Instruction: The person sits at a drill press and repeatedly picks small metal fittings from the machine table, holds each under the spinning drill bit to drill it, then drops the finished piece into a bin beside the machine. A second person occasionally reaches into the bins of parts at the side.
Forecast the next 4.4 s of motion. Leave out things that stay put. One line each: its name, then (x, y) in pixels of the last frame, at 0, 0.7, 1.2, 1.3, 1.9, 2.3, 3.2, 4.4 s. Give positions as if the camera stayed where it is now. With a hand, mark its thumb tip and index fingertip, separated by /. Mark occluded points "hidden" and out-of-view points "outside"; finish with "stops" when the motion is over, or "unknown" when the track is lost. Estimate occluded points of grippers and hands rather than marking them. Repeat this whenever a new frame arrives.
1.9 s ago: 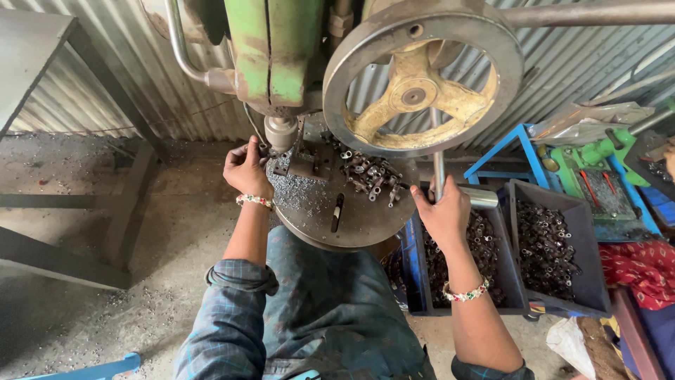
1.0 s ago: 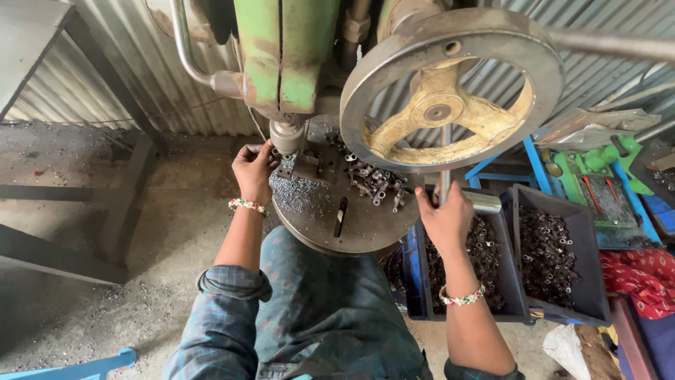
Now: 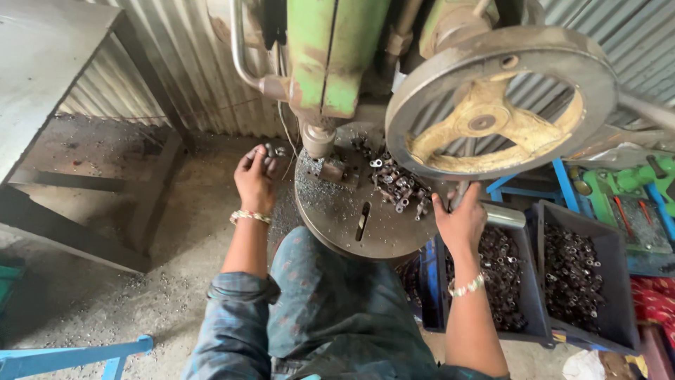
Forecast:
drill press steel feed lever: (465, 174) (461, 159) (452, 117) (458, 139) (465, 162) (465, 162) (468, 158) (457, 114)
handful of small metal fittings: (271, 152) (301, 159) (301, 157) (295, 158) hidden hidden hidden hidden
handful of small metal fittings: hidden hidden hidden hidden hidden (380, 194) (289, 161) (298, 157)
left hand: (264, 148)/(266, 146) (298, 147)/(298, 154) (303, 147)/(304, 152) (287, 146)/(288, 150) (401, 211)/(388, 200) (396, 212)/(383, 199) (290, 157)/(289, 152) (300, 152)/(303, 152)
right hand: (433, 195)/(462, 187) (427, 183)/(446, 170) (426, 116)/(447, 112) (423, 145)/(444, 144) (436, 181)/(456, 182) (435, 182)/(455, 179) (438, 180)/(455, 178) (433, 105)/(458, 94)

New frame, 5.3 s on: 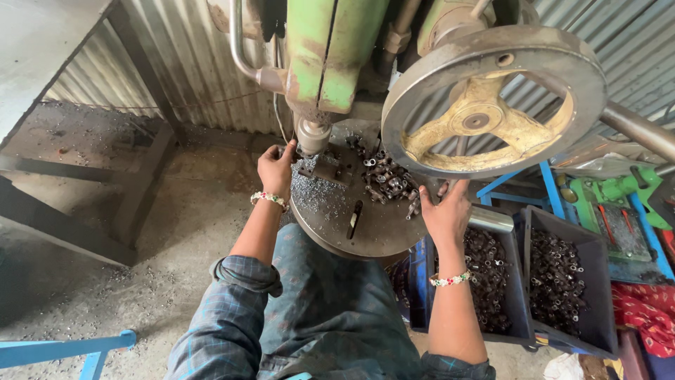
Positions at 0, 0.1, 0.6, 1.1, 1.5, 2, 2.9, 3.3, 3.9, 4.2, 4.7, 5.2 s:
drill press steel feed lever: (459, 164) (458, 162) (449, 115) (461, 164) (456, 158) (457, 156) (460, 160) (460, 165) (458, 140) (446, 102) (463, 158) (461, 156)
handful of small metal fittings: (288, 152) (289, 152) (292, 147) (241, 172) hidden hidden hidden hidden hidden hidden hidden hidden
handful of small metal fittings: hidden hidden hidden hidden hidden (379, 220) (280, 152) (286, 154) (295, 155) (293, 152) (288, 151) (284, 153)
left hand: (291, 140)/(288, 153) (294, 141)/(293, 155) (296, 138)/(297, 148) (225, 161)/(227, 159) (408, 225)/(410, 203) (388, 229)/(383, 217) (284, 151)/(290, 149) (282, 144)/(287, 149) (296, 144)/(300, 154) (298, 145)/(302, 150) (282, 144)/(284, 142) (283, 141)/(286, 153)
right hand: (423, 190)/(454, 176) (420, 187)/(449, 179) (430, 104)/(455, 94) (426, 193)/(455, 186) (425, 189)/(453, 182) (425, 188)/(452, 182) (426, 185)/(454, 174) (428, 186)/(453, 177) (420, 142)/(450, 121) (431, 108)/(456, 93) (423, 192)/(453, 180) (422, 187)/(454, 171)

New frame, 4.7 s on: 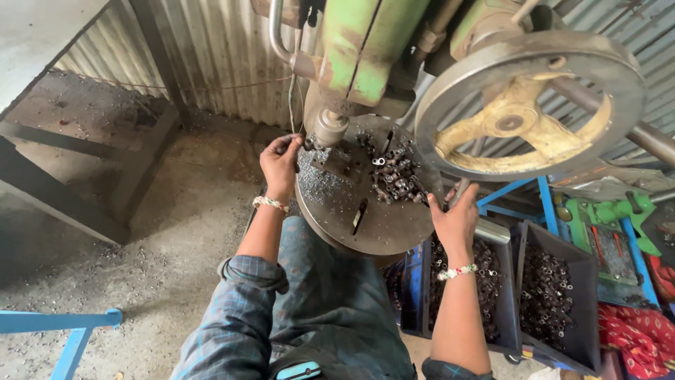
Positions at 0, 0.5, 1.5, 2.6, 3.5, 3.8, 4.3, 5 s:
drill press steel feed lever: (471, 167) (470, 164) (464, 126) (466, 170) (466, 164) (467, 165) (461, 164) (464, 147)
handful of small metal fittings: hidden hidden hidden hidden (290, 173) (294, 152) (303, 143) (304, 146)
left hand: (294, 136)/(296, 134) (295, 133)/(297, 146) (309, 134)/(306, 146) (305, 176)/(303, 176) (297, 173)/(296, 168) (299, 150)/(300, 143) (303, 137)/(309, 140) (298, 139)/(299, 141)
right hand: (429, 196)/(459, 188) (428, 191)/(462, 178) (434, 133)/(457, 125) (431, 194)/(460, 186) (433, 191)/(459, 188) (433, 192)/(460, 188) (428, 177)/(447, 172) (433, 157)/(459, 148)

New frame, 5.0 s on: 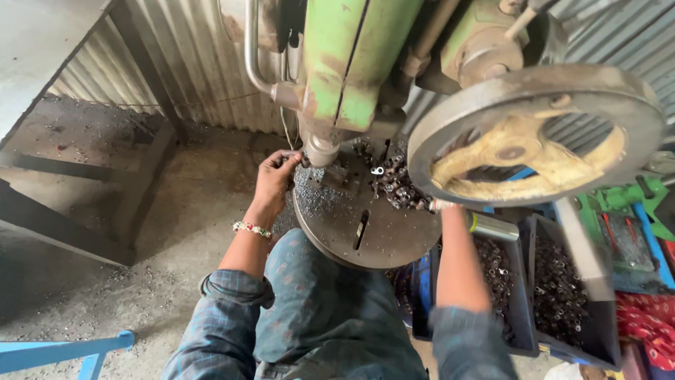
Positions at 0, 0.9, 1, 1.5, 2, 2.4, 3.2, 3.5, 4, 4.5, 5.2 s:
drill press steel feed lever: (464, 148) (470, 173) (469, 174) (467, 175) (463, 131) (463, 177) (464, 185) (463, 183) (467, 185) (471, 187) (474, 185)
handful of small metal fittings: (299, 159) (288, 152) (286, 154) (293, 160) (297, 157) (245, 148) hidden hidden hidden hidden hidden
pile of dark metal fittings: (400, 186) (400, 186) (400, 186) (400, 186) (400, 186) (400, 186) (400, 186) (400, 186) (391, 186) (372, 203) (373, 208)
left hand: (293, 153)/(294, 155) (296, 139)/(285, 154) (294, 139)/(284, 155) (299, 146)/(298, 157) (302, 146)/(302, 158) (227, 140)/(237, 151) (484, 277)/(480, 284) (522, 271)/(492, 253) (426, 208)/(429, 180) (394, 232)/(399, 214) (387, 195)/(381, 189)
right hand: (433, 160)/(458, 149) (432, 201)/(461, 195) (434, 203)/(468, 187) (433, 199)/(460, 190) (437, 128)/(461, 114) (436, 197)/(461, 190) (433, 215)/(459, 207) (433, 214)/(460, 209) (436, 214)/(463, 209) (440, 211)/(465, 210) (442, 210)/(468, 209)

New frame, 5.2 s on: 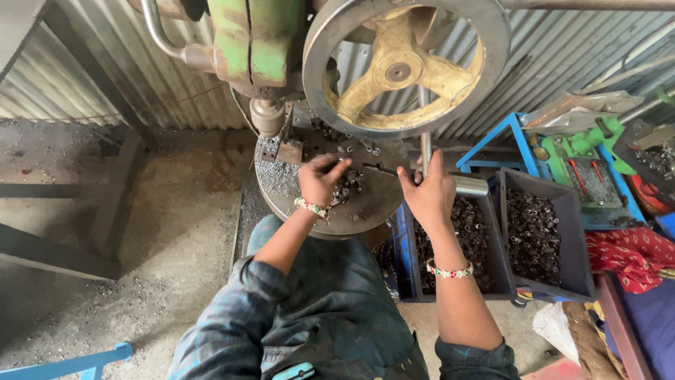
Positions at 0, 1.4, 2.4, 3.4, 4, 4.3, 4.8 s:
drill press steel feed lever: (425, 139) (410, 96) (419, 125) (415, 110) (418, 132) (418, 132) (419, 126)
handful of small metal fittings: (340, 161) (256, 137) (252, 139) (255, 141) hidden hidden hidden
handful of small metal fittings: (358, 215) (358, 215) (358, 215) (358, 215) (359, 215) (360, 215) (242, 149)
left hand: (348, 164)/(342, 159) (254, 135)/(257, 131) (244, 125)/(243, 139) (245, 124)/(244, 134) (372, 228)/(359, 211) (374, 229)/(368, 214) (259, 147)/(250, 141)
right hand: (399, 169)/(423, 164) (384, 104)/(410, 82) (388, 163)/(414, 147) (382, 120)/(405, 97) (391, 162)/(418, 150) stops

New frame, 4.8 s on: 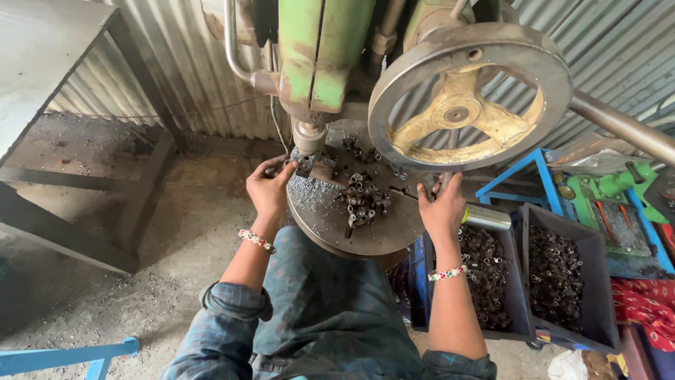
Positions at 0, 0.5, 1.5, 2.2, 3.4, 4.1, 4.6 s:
drill press steel feed lever: (450, 156) (448, 162) (440, 125) (449, 160) (447, 159) (452, 170) (453, 168)
handful of small metal fittings: (283, 166) (288, 157) (288, 153) (277, 156) (262, 141) hidden hidden
left hand: (294, 163)/(285, 157) (290, 155)/(294, 154) (287, 151)/(291, 153) (281, 143)/(281, 151) (244, 132)/(248, 137) (364, 232)/(357, 213) (351, 230)/(351, 216)
right hand: (419, 186)/(444, 178) (420, 184)/(444, 175) (413, 134)/(438, 120) (416, 190)/(444, 179) (415, 178)/(446, 171) (426, 195)/(447, 197) (426, 193)/(447, 195)

